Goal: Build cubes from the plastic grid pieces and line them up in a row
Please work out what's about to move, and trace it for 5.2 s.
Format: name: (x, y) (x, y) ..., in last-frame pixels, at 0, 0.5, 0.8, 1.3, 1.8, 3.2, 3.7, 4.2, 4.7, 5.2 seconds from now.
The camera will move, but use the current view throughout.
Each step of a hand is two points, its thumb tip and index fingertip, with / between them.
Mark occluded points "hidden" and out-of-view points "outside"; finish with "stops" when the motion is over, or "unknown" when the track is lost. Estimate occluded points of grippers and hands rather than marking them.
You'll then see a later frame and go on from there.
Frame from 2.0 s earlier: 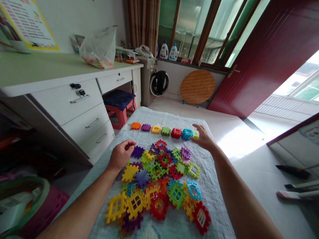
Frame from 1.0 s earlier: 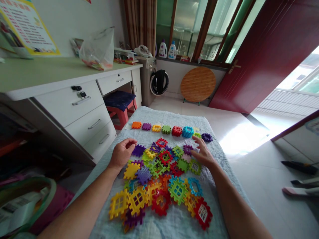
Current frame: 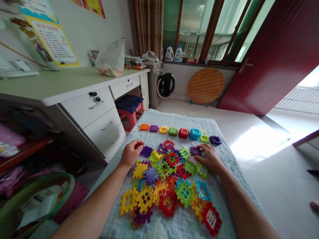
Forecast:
purple window tile: (195, 151) (195, 152) (194, 152) (194, 151) (194, 151) (194, 151) (194, 151) (195, 151) (189, 147) (177, 152)
purple window tile: (162, 149) (162, 149) (162, 149) (162, 149) (162, 149) (162, 149) (162, 149) (162, 149) (162, 149) (157, 157)
solid yellow tile: (140, 170) (140, 170) (140, 170) (141, 170) (141, 174) (144, 156) (149, 156) (152, 151) hidden hidden
solid dark purple tile: (151, 175) (151, 175) (151, 175) (151, 175) (151, 175) (158, 166) (165, 173) stops
yellow four-pane window tile: (146, 199) (146, 199) (146, 199) (146, 199) (146, 199) (151, 183) (150, 197) stops
left hand: (143, 146)/(144, 144) (143, 146)/(144, 145) (144, 146)/(145, 145) (146, 166)/(147, 161) (147, 174)/(148, 166) (158, 201)/(164, 167) (153, 161)/(148, 153) (159, 153)/(156, 151) (159, 152)/(157, 152) (163, 165)/(163, 152)
right hand: (196, 156)/(196, 147) (197, 157)/(196, 148) (195, 157)/(195, 149) (195, 156)/(195, 149) (195, 157)/(196, 149) (195, 156)/(196, 149) (195, 156)/(196, 149) (194, 157)/(196, 149) (189, 155)/(191, 144) (180, 160)/(180, 147)

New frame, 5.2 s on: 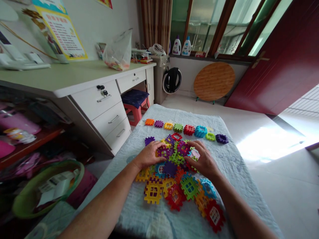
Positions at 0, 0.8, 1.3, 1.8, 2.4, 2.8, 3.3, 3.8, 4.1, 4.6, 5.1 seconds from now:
purple window tile: (183, 149) (182, 156) (181, 153) (180, 154) (181, 153) (160, 122) stops
purple window tile: (163, 152) (178, 156) (179, 154) (178, 155) (180, 155) (160, 123) (160, 123) (160, 124) (160, 123) hidden hidden
left hand: (168, 160)/(168, 147) (180, 162)/(185, 154) (176, 159)/(187, 147) (178, 160)/(185, 149) (178, 160)/(184, 152) (159, 127)/(162, 120) (158, 126)/(161, 121) (158, 127)/(162, 123) (159, 127)/(164, 117) (156, 137)/(156, 131) (156, 139)/(158, 137)
right hand: (185, 156)/(185, 143) (183, 161)/(181, 146) (190, 156)/(188, 145) (203, 147)/(202, 140) (205, 147)/(204, 141) (205, 147)/(204, 141) (205, 147)/(204, 142) (206, 147)/(204, 142) (206, 147)/(204, 142) (204, 149)/(201, 144) (189, 150)/(189, 142)

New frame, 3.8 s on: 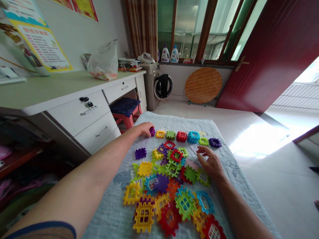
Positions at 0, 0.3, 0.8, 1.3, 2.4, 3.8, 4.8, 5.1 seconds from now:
red frame tile: (176, 155) (176, 155) (176, 155) (176, 155) (197, 156) (198, 157) (197, 152) (185, 134)
left hand: (149, 136)/(153, 131) (150, 137)/(155, 125) (146, 149)/(146, 142) (146, 150)/(149, 148) stops
right hand: (199, 155)/(197, 149) (199, 155)/(197, 149) (197, 156)/(194, 151) (182, 159)/(182, 150) (200, 157)/(197, 152) (199, 156)/(200, 152) (193, 156)/(196, 150) (184, 139)/(184, 131)

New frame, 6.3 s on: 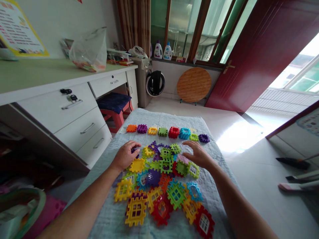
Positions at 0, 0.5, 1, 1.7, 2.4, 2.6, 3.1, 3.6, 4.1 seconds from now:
green window tile: (175, 149) (178, 149) (184, 151) (184, 152) (184, 152) (184, 152) (184, 152) hidden hidden
solid green tile: (182, 168) (182, 168) (182, 168) (182, 169) (185, 161) (186, 159) (185, 162) (186, 152) (185, 151)
right hand: (184, 153)/(182, 144) (180, 156)/(177, 141) (188, 154)/(187, 147) (182, 169)/(180, 160) (187, 152)/(188, 153) (181, 162)/(185, 159) (182, 172)/(185, 161) (185, 159)/(187, 151) (185, 156)/(186, 147)

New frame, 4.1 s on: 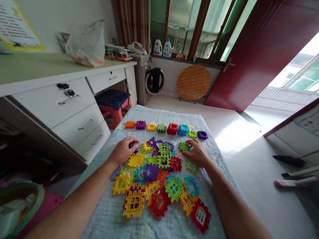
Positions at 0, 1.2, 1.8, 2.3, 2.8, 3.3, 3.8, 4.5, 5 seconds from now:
green window tile: hidden hidden hidden hidden hidden (184, 148) (184, 148) (161, 128) (161, 128)
solid green tile: (183, 147) hidden (184, 147) (184, 147) (184, 147) (184, 147) (184, 148) (162, 128) (161, 127)
green window tile: (164, 149) (170, 149) (195, 147) (196, 146) (184, 146) (184, 146) (184, 146) (162, 126) (161, 126)
right hand: (184, 152)/(185, 143) (172, 149)/(173, 151) (196, 151)/(193, 143) (195, 150)/(195, 142) (182, 152)/(183, 142) (183, 152)/(184, 141) (182, 151)/(183, 142) (162, 132)/(164, 124) (160, 131)/(162, 124)

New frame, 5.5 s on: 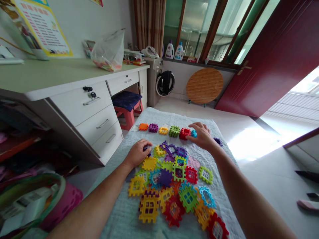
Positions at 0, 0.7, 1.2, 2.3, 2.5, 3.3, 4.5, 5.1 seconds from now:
left hand: (151, 149)/(153, 147) (154, 148)/(155, 145) (162, 153)/(161, 147) (152, 154)/(154, 147) (144, 172)/(150, 161) (146, 158)/(149, 154) (143, 165)/(151, 154) (144, 167)/(152, 155)
right hand: (187, 136)/(188, 128) (204, 157)/(203, 155) stops

